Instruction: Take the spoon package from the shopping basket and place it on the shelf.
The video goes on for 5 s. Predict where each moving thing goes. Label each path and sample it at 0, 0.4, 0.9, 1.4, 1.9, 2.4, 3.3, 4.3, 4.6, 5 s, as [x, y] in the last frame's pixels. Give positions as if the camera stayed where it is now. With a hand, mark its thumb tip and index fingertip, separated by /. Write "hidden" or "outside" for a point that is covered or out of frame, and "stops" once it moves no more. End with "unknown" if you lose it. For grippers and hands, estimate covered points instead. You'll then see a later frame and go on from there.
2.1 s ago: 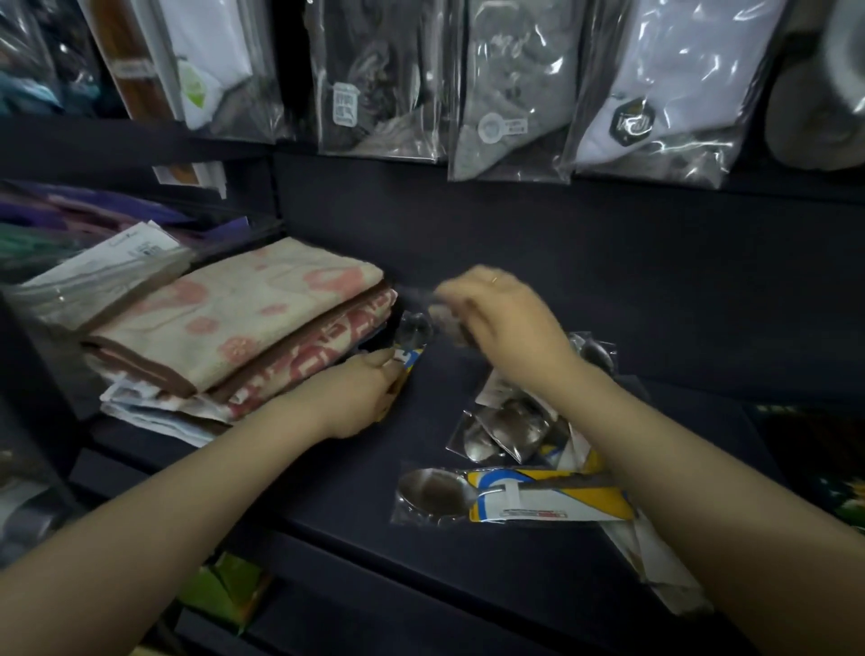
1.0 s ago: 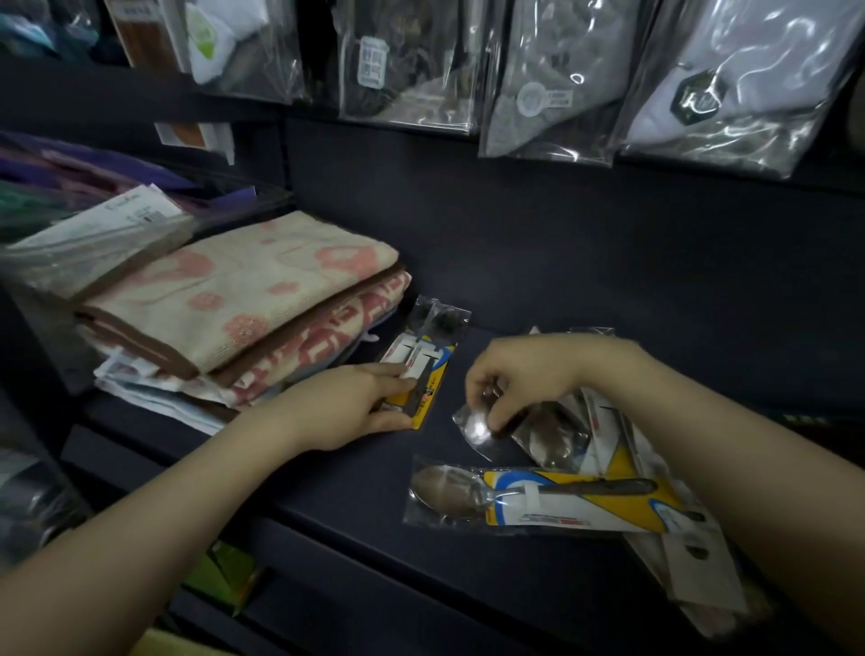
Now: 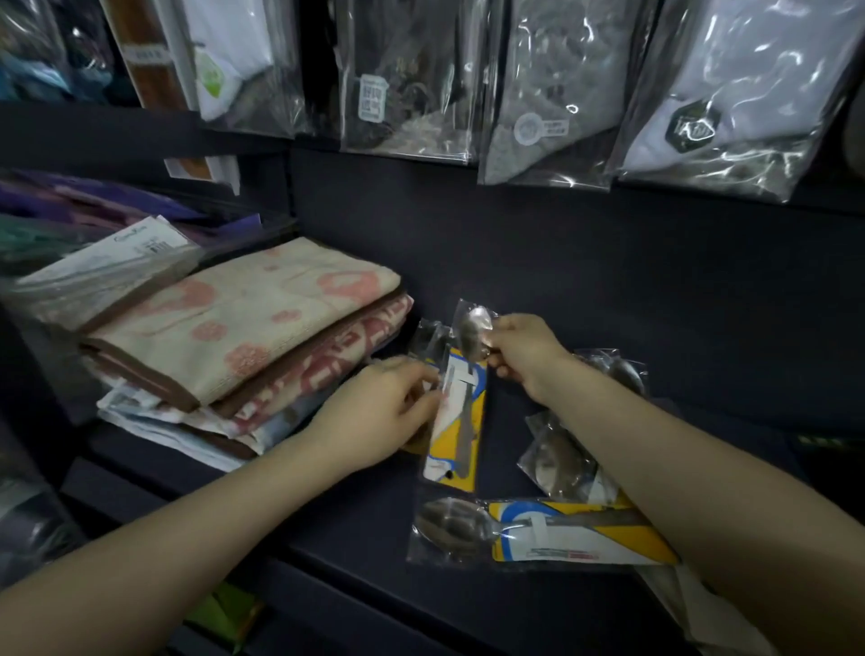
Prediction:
spoon package with yellow card: [461, 395] [466, 401] [464, 401] [458, 399] [458, 415] stops
spoon package with yellow card: [543, 533] [543, 533] [543, 533] [543, 533] [519, 538] [386, 370] [352, 450] [343, 449] stops
spoon package with yellow card: hidden hidden hidden hidden hidden hidden hidden [575, 413] [649, 395] [614, 478]
left hand: [444, 383]/[437, 377] [423, 440]/[429, 388] [436, 430]/[436, 383] [432, 459]/[434, 403] [428, 428]/[449, 393] [410, 435]/[414, 388] [370, 513]/[395, 444] [519, 444]/[525, 398] [565, 399]/[565, 335] [577, 521]/[556, 405]
right hand: [483, 339]/[486, 340] [497, 351]/[498, 352] [450, 435]/[440, 380] [423, 430]/[449, 364] [445, 534]/[452, 502] [419, 270]/[417, 244] [405, 375]/[421, 353] [712, 385]/[705, 350] [811, 344]/[780, 344] [681, 369]/[673, 368]

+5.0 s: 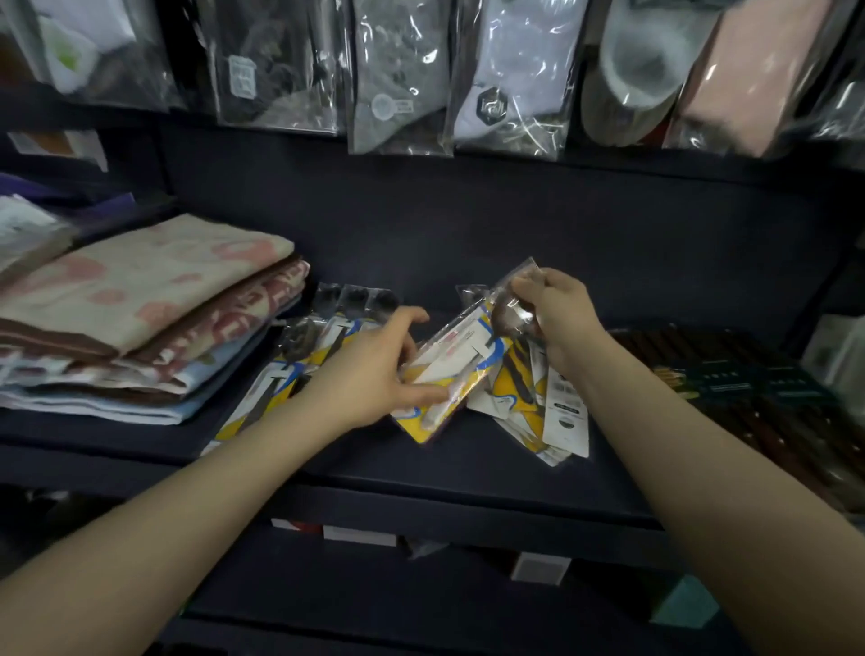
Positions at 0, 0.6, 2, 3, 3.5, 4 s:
spoon package with yellow card: [466, 352] [442, 346] [290, 400] [311, 381] stops
spoon package with yellow card: hidden hidden [465, 346] [485, 364] [421, 333] [324, 390]
left hand: [451, 394]/[431, 320] [435, 370]/[421, 346] [296, 433]/[302, 386] [396, 358]/[399, 327] [433, 368]/[423, 319] [343, 427]/[331, 370]
right hand: [514, 284]/[508, 284] [507, 288]/[507, 289] [361, 332]/[353, 341] [532, 319]/[562, 318] [479, 250]/[475, 249] [378, 326]/[369, 320]

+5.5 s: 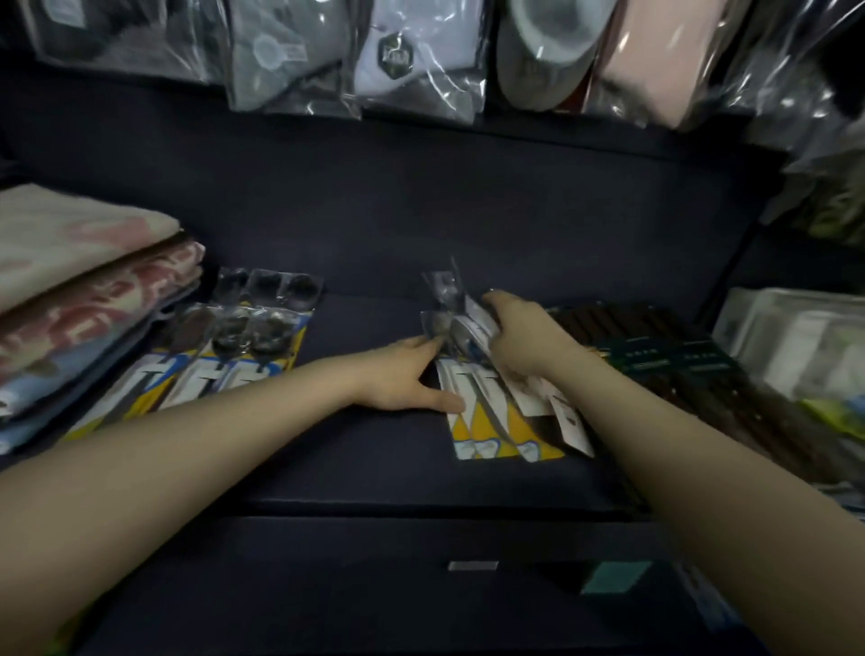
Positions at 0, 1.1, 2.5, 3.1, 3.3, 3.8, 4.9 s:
spoon package with yellow card: [493, 352] [334, 287] [317, 311] stops
spoon package with yellow card: hidden hidden [559, 385] [541, 405] [556, 389] [414, 362] [299, 398]
left hand: [466, 404]/[448, 332] [351, 298]/[357, 290] [396, 350]/[404, 316] [470, 353]/[468, 327] [482, 352]/[480, 325] [448, 361]/[430, 325] [268, 457]/[310, 395]
right hand: [489, 333]/[481, 304] [344, 232]/[351, 246] [475, 283]/[504, 287] [506, 367]/[513, 350] [536, 337]/[534, 331] [424, 261]/[437, 247] [340, 320]/[359, 284]

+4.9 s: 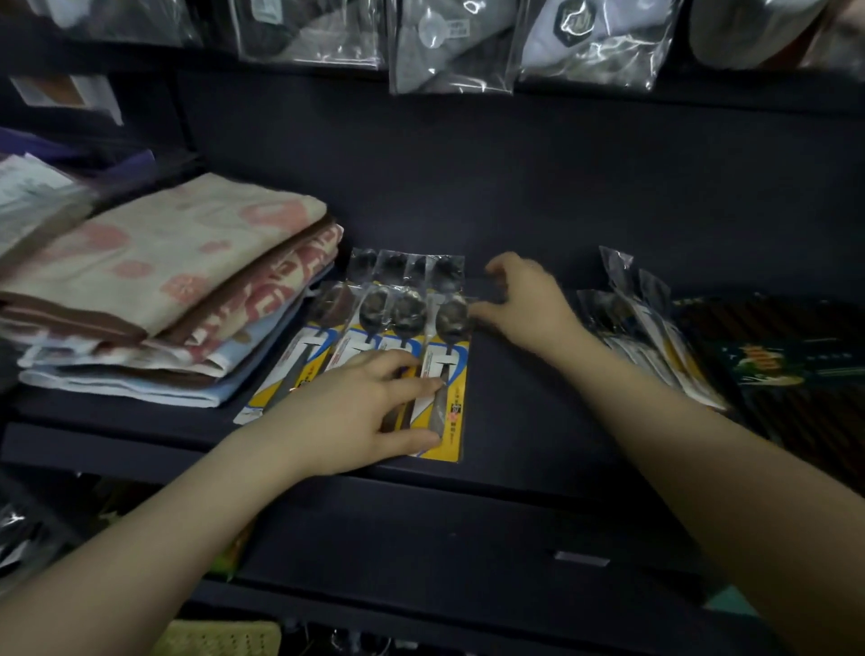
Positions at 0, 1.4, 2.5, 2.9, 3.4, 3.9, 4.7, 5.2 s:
spoon package with yellow card: [443, 379] [444, 375] [444, 375] [444, 375] [437, 376] [441, 362] [432, 367] [465, 366]
spoon package with yellow card: hidden [662, 328] [511, 345] [521, 330] [490, 321] [474, 324] [484, 304] [484, 304]
left hand: [437, 436]/[451, 377] [633, 401]/[629, 368] [446, 442]/[459, 381] [456, 304]/[470, 277] [453, 290]/[463, 290] [439, 299]/[452, 261] [367, 428]/[409, 354] [485, 366]/[490, 343]
right hand: [472, 304]/[489, 268] [652, 308]/[665, 326] [526, 277]/[515, 272] [528, 262]/[517, 260] [499, 262]/[493, 265] [456, 288]/[467, 253] [433, 451]/[418, 337] [599, 314]/[626, 312]

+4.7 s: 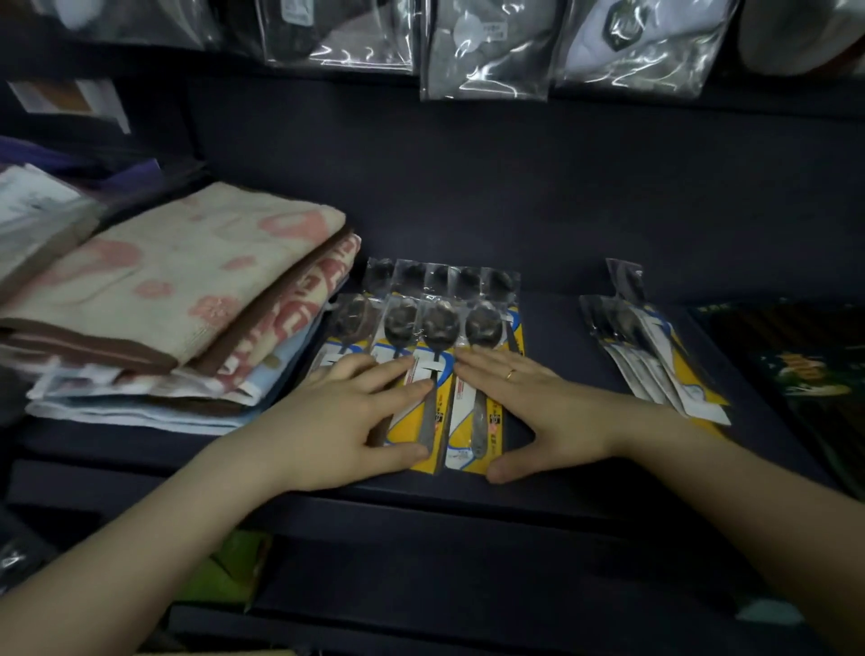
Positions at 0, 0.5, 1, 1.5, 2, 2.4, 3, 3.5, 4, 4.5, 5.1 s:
spoon package with yellow card: [477, 388] [519, 389] stops
spoon package with yellow card: [658, 331] [651, 337] [701, 295] [588, 367] [534, 404] [551, 414] [556, 421] [556, 421] [515, 416] [529, 410] [529, 406]
spoon package with yellow card: hidden hidden hidden hidden [741, 362] [741, 362] [718, 378] outside [641, 306] [582, 297] [589, 322]
left hand: [420, 460]/[444, 372] [536, 386]/[532, 360] [638, 349]/[637, 325] [599, 388]/[606, 362] [557, 461]/[520, 384] [549, 478]/[534, 398] [621, 392]/[582, 367] [658, 308]/[660, 305] [531, 321]/[533, 311] [523, 312]/[539, 310] [527, 310]/[539, 308]
right hand: [476, 475]/[449, 353] [626, 323]/[650, 320] [684, 299]/[681, 306] [587, 271]/[597, 235] [537, 328]/[531, 331] [534, 314]/[541, 295] [632, 325]/[643, 314] [641, 228]/[636, 213] [602, 248]/[584, 237] [563, 268]/[551, 269] [569, 278]/[560, 285]

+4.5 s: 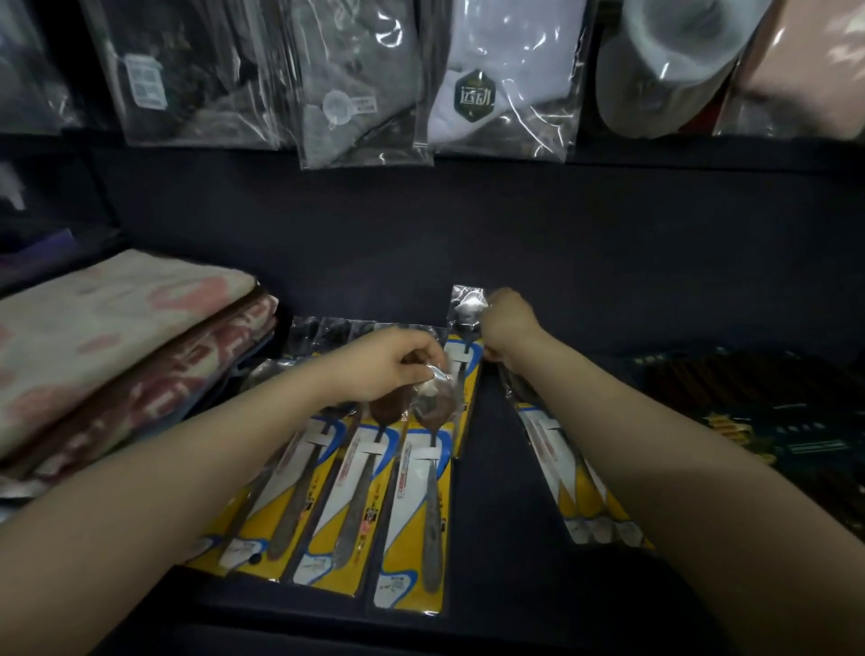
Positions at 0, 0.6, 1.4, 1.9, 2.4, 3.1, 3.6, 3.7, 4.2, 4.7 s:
spoon package with yellow card: [462, 368] [470, 395] [463, 405] [463, 405] [463, 405] [463, 405] hidden hidden hidden hidden
spoon package with yellow card: [615, 466] [615, 466] [615, 466] [603, 447] [497, 463] [463, 495] [460, 494] [457, 482] [457, 492] [461, 478]
spoon package with yellow card: [551, 453] [551, 453] [551, 453] [551, 453] [551, 453] [551, 453] [580, 437] [572, 418] [511, 387] [505, 410]
spoon package with yellow card: [582, 466] [582, 466] [582, 466] [582, 466] [582, 466] [604, 455] [615, 422] [615, 409] [546, 387] [548, 384]
left hand: [436, 373]/[451, 372] [442, 370]/[457, 367] [468, 409]/[478, 376] [494, 470]/[505, 419] [427, 598]/[447, 465] [448, 634]/[470, 497] [472, 405]/[493, 370] [458, 381]/[470, 361] [474, 374]/[481, 374] [475, 374]/[479, 370]
right hand: [488, 322]/[478, 323] [495, 332]/[488, 339] [508, 353]/[523, 338] [555, 373]/[578, 354] [472, 356]/[475, 367] [530, 404]/[569, 366] [582, 358]/[606, 356] [582, 346]/[599, 342] [529, 333]/[537, 329] [538, 324]/[538, 328]

